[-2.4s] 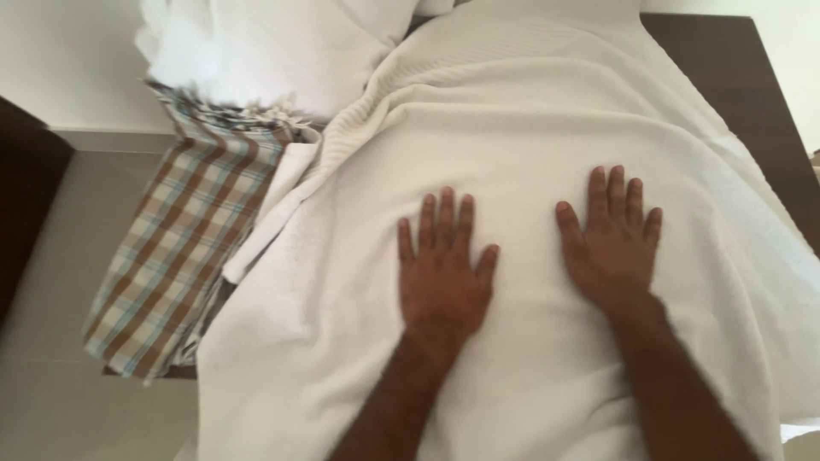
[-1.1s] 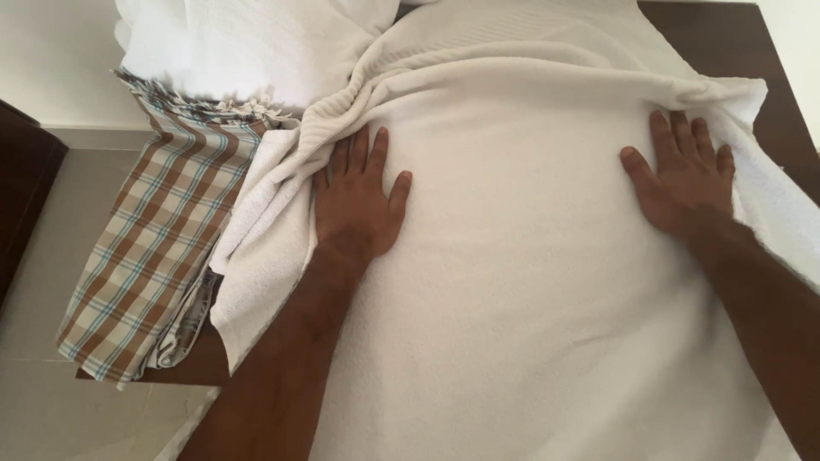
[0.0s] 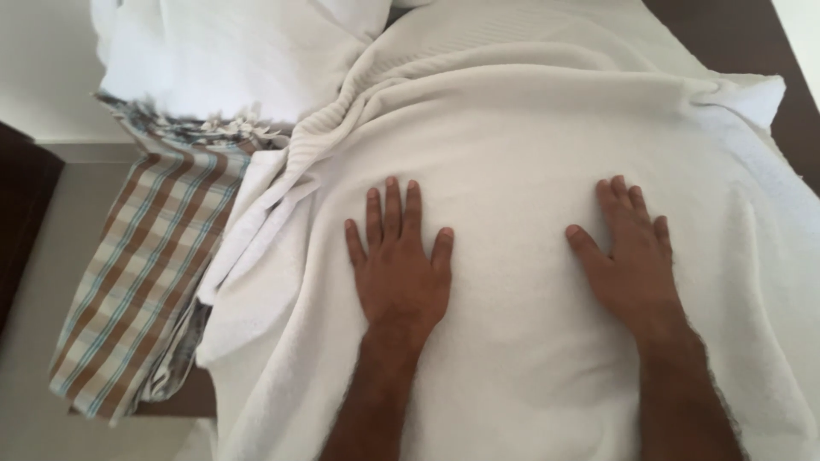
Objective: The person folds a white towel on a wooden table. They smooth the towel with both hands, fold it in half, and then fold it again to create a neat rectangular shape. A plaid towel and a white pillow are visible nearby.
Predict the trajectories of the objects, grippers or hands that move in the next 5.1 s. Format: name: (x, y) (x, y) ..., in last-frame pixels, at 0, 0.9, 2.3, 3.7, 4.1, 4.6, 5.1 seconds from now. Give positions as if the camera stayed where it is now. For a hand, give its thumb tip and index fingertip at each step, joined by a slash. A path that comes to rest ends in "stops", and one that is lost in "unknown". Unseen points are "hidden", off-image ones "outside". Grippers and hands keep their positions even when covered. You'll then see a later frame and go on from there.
large white towel: (519, 256) (513, 244) (517, 252) (532, 296) (529, 269) (514, 246) (519, 253)
left hand: (446, 231)/(408, 183) (468, 223)/(439, 177) (446, 215)/(416, 171) (421, 264)/(388, 210) (398, 225)/(372, 172) (386, 204)/(356, 152) (421, 202)/(384, 157)
right hand: (576, 231)/(608, 184) (520, 210)/(543, 164) (581, 206)/(624, 166) (645, 269)/(673, 212) (650, 215)/(673, 165) (620, 162)/(641, 109) (571, 202)/(579, 163)

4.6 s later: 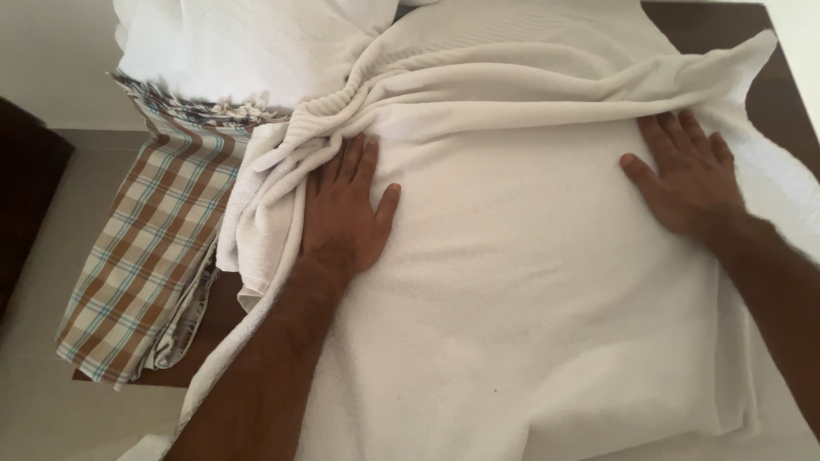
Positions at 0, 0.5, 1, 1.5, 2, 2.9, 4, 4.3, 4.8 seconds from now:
large white towel: (519, 237) (523, 244) (523, 246) (530, 233) (520, 236) (522, 237) (522, 246) (506, 258) (497, 292)
left hand: (397, 189)/(371, 137) (431, 189)/(398, 143) (460, 222)/(430, 175) (465, 224)/(417, 169) (515, 241)/(501, 188) (511, 241)/(489, 197) (504, 257)/(485, 198) (501, 266)/(486, 207) (502, 285)/(485, 223)
right hand: (627, 161)/(650, 110) (576, 199)/(586, 162) (527, 220)/(547, 173) (603, 208)/(651, 172) (515, 220)/(517, 181) (517, 240)/(537, 194) (587, 247)/(662, 212) (590, 251)/(663, 216) (591, 254)/(654, 225)

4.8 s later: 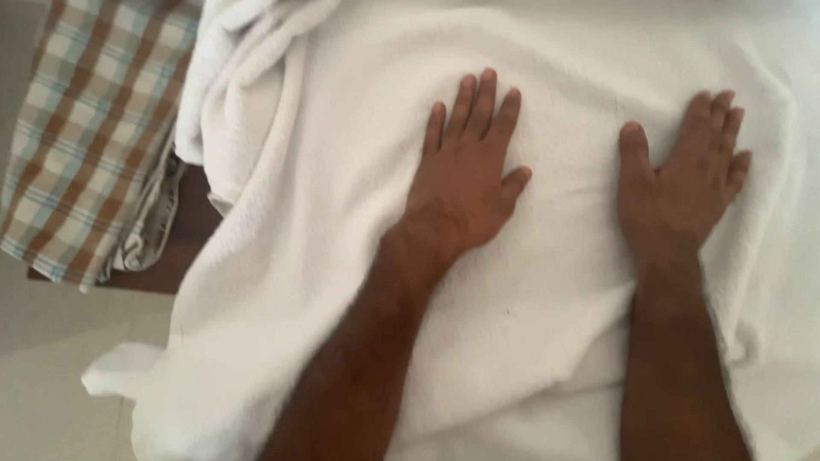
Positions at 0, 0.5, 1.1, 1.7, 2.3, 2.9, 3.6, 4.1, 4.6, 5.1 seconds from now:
large white towel: (512, 179) (519, 177) (544, 154) (547, 135) (546, 122) (555, 142) (557, 142) (559, 161) (543, 181) (544, 179)
left hand: (522, 169)/(509, 90) (528, 150)/(511, 78) (508, 108)/(485, 37) (456, 62)/outside (458, 23)/outside (465, 116)/(430, 52) (470, 95)/(427, 29) (512, 211)/(506, 131) (459, 181)/(434, 107) (448, 175)/(401, 93)
right hand: (628, 132)/(709, 95) (637, 122)/(718, 84) (674, 121)/(719, 64) (742, 90)/(791, 34) (715, 36)/outside (565, 146)/(609, 85) (588, 140)/(618, 88) (550, 190)/(577, 119) (569, 183)/(632, 119) (608, 181)/(670, 117)

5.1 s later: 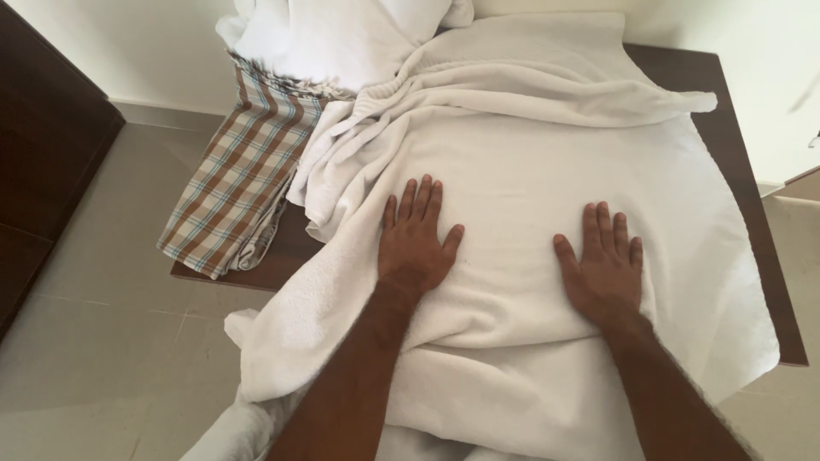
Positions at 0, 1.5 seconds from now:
large white towel: (519, 237) (513, 221)
left hand: (459, 229)/(435, 182) (451, 188)/(439, 148)
right hand: (559, 241)/(594, 207) (590, 208)/(616, 176)

